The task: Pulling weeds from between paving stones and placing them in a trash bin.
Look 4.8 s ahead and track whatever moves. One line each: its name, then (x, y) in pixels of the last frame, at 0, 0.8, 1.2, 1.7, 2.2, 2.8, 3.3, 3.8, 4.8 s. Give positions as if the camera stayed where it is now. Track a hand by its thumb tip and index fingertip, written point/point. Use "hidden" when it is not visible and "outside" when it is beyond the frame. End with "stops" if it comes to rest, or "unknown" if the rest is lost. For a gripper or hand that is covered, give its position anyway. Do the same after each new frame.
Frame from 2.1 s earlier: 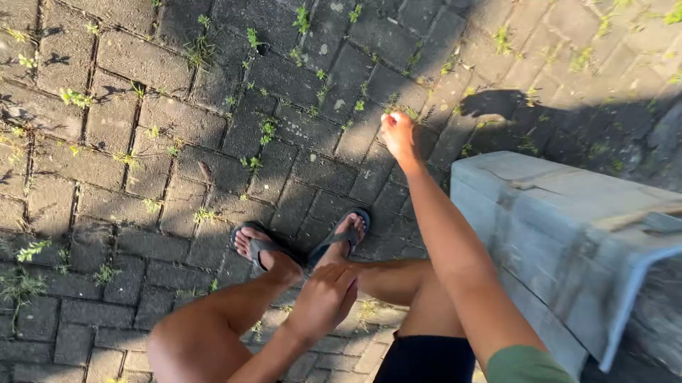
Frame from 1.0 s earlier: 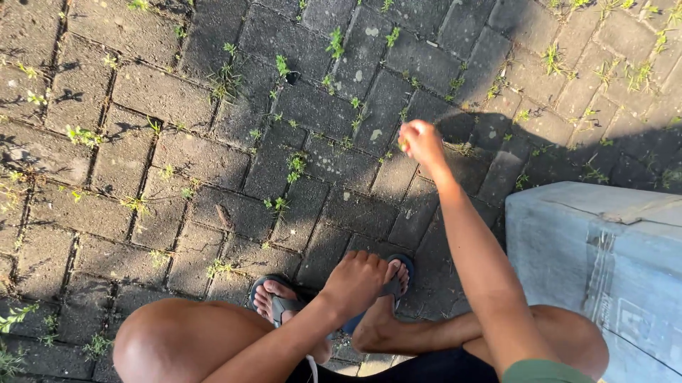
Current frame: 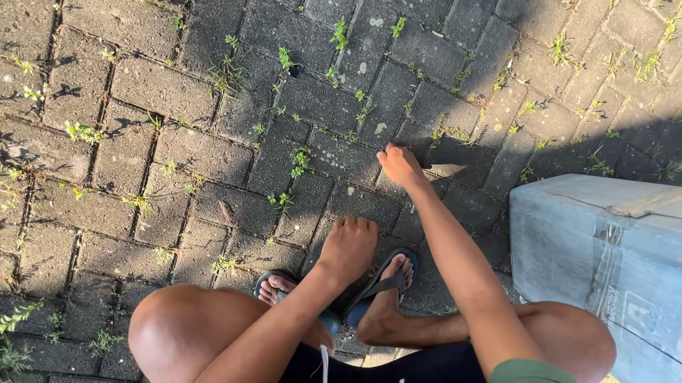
bunch of green weeds: hidden hidden (347, 125) hidden hidden (286, 163) (267, 195) (258, 198) hidden
left hand: (365, 241)/(363, 234) (359, 265)/(353, 258) (347, 277)/(339, 266) (342, 296)/(332, 285) (347, 299)/(327, 289) (347, 302)/(329, 298) (349, 304)/(328, 297) (349, 307)/(333, 299) (349, 303)/(335, 306)
right hand: (379, 152)/(388, 156) (346, 113)/(360, 131) (347, 116)/(350, 121) (277, 174)/(299, 147) (297, 143)/(311, 143) (292, 170)/(296, 167) (267, 206)/(279, 184) (257, 201)/(269, 192) (254, 121)/(265, 117)

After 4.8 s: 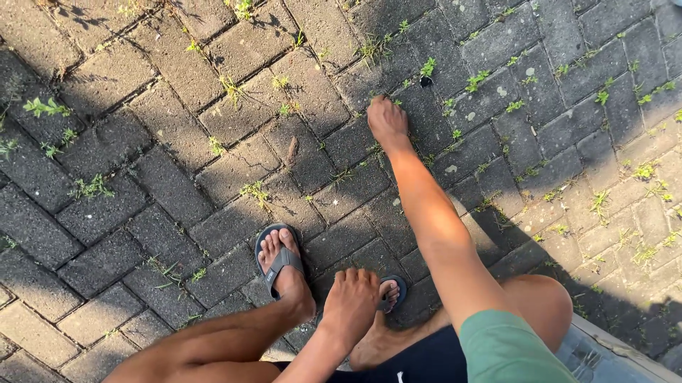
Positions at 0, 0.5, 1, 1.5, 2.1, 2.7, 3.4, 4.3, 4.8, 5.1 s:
bunch of green weeds: hidden hidden (407, 86) (404, 111) (387, 142) (380, 144) (378, 168) (416, 133) (415, 140) (436, 141)
left hand: (388, 288)/(366, 286) (373, 297)/(371, 285) (376, 295)/(373, 284) (379, 293)/(376, 280) (386, 290)/(379, 283) (393, 289)/(380, 282) (383, 291)/(382, 278) (402, 287)/(387, 274) (409, 286)/(404, 270) (412, 279)/(400, 264)
right hand: (373, 102)/(381, 106) (407, 96)/(413, 107) (405, 98)/(407, 102) (393, 110)/(405, 124) (378, 143)/(396, 141) (384, 142)/(390, 149) (381, 171)/(379, 163) (410, 141)/(410, 141) (408, 146)/(417, 138) (434, 143)/(438, 137)

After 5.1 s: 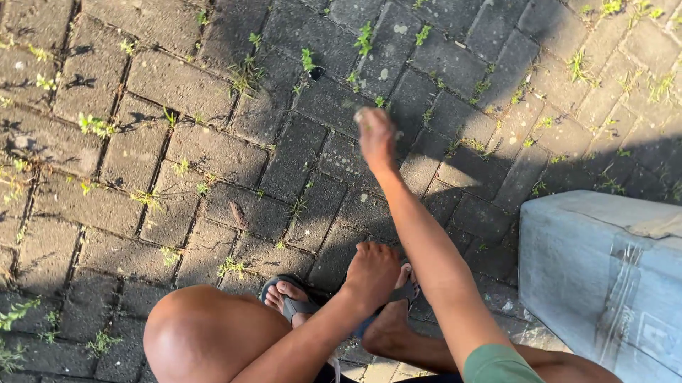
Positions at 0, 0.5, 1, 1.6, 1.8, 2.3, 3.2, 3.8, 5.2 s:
bunch of green weeds: (359, 116) (373, 141) (375, 144) (386, 119) (389, 116) (385, 106) (410, 100) (411, 110) (370, 75)
left hand: (402, 271)/(385, 261) (378, 229)/(373, 213) (379, 233)/(372, 217) (384, 239)/(375, 222) (383, 239)/(374, 224) (368, 207)/(360, 192) (371, 221)/(363, 207) (376, 225)/(367, 213) (372, 227)/(362, 215)
right hand: (359, 120)/(359, 111) (368, 151)/(377, 131) (374, 141)/(374, 134) (381, 123)/(389, 111) (392, 118)/(392, 111) (385, 108)/(390, 99) (399, 97)/(403, 96) (404, 105)/(406, 101) (365, 76)/(367, 68)

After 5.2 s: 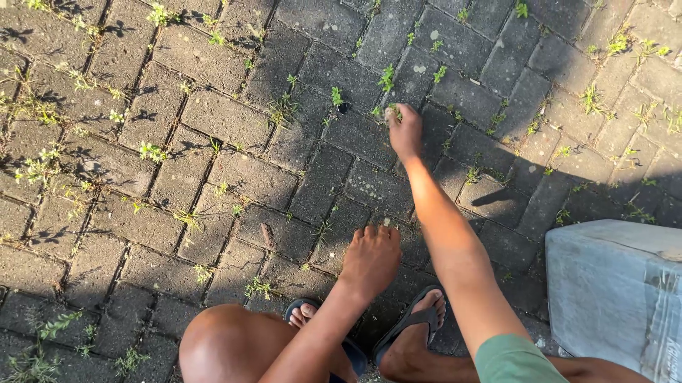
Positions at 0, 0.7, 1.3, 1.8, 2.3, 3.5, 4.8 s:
bunch of green weeds: (392, 113) (394, 91) (381, 93) (474, 127) (473, 121) (453, 151) (525, 146)
left hand: (398, 253)/(388, 240) (394, 256)/(386, 243) (397, 278)/(385, 261) (410, 278)/(400, 261) (412, 278)/(402, 262) (424, 284)/(415, 268) (441, 240)/(440, 223)
right hand: (387, 114)/(389, 107) (387, 92)/(396, 85) (380, 94)/(378, 86) (473, 128)/(473, 118) (467, 122)/(469, 114) (449, 157)/(448, 149) (518, 145)/(518, 143)

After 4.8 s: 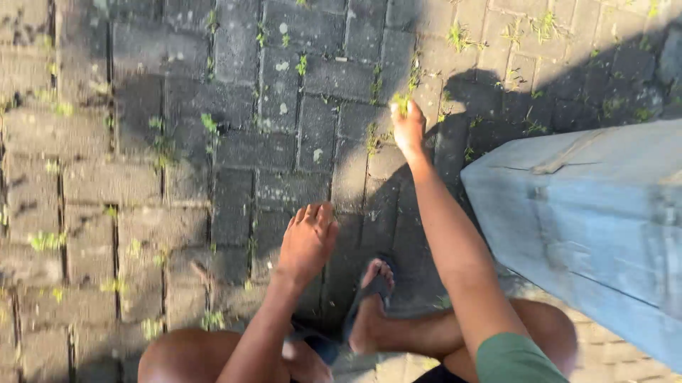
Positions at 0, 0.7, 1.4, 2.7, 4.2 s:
bunch of green weeds: (402, 102) outside outside hidden hidden
right hand: (395, 103)/(396, 101) outside outside outside outside

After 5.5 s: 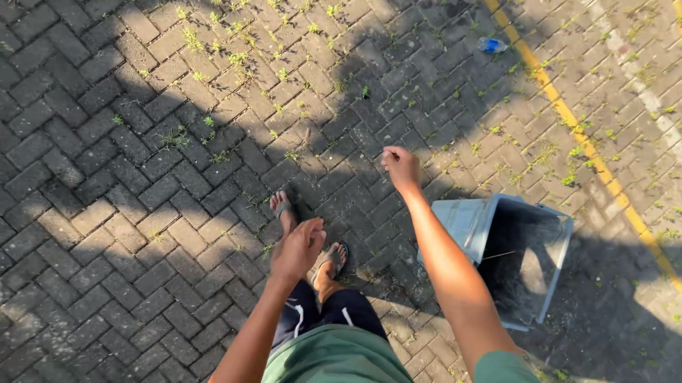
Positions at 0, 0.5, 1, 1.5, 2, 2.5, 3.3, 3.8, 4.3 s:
small black piece of debris: hidden (363, 97) (363, 97) (363, 97) (363, 97) hidden hidden (385, 85) (383, 86)
left hand: (322, 236)/(319, 224) (342, 155)/(341, 145) (345, 118)/(344, 114) (355, 134)/(356, 131) (347, 139)/(349, 135) (347, 146)/(349, 138) (350, 145)/(351, 142) (349, 146)/(350, 140) (344, 142)/(345, 136)
right hand: (386, 152)/(384, 149) (401, 111)/(400, 112) (372, 94)/(374, 91) (362, 100)/(363, 98) (365, 102)/(365, 104) (363, 103)/(366, 105) (353, 104)/(363, 103) (377, 88)/(380, 89) (352, 80)/(352, 82)

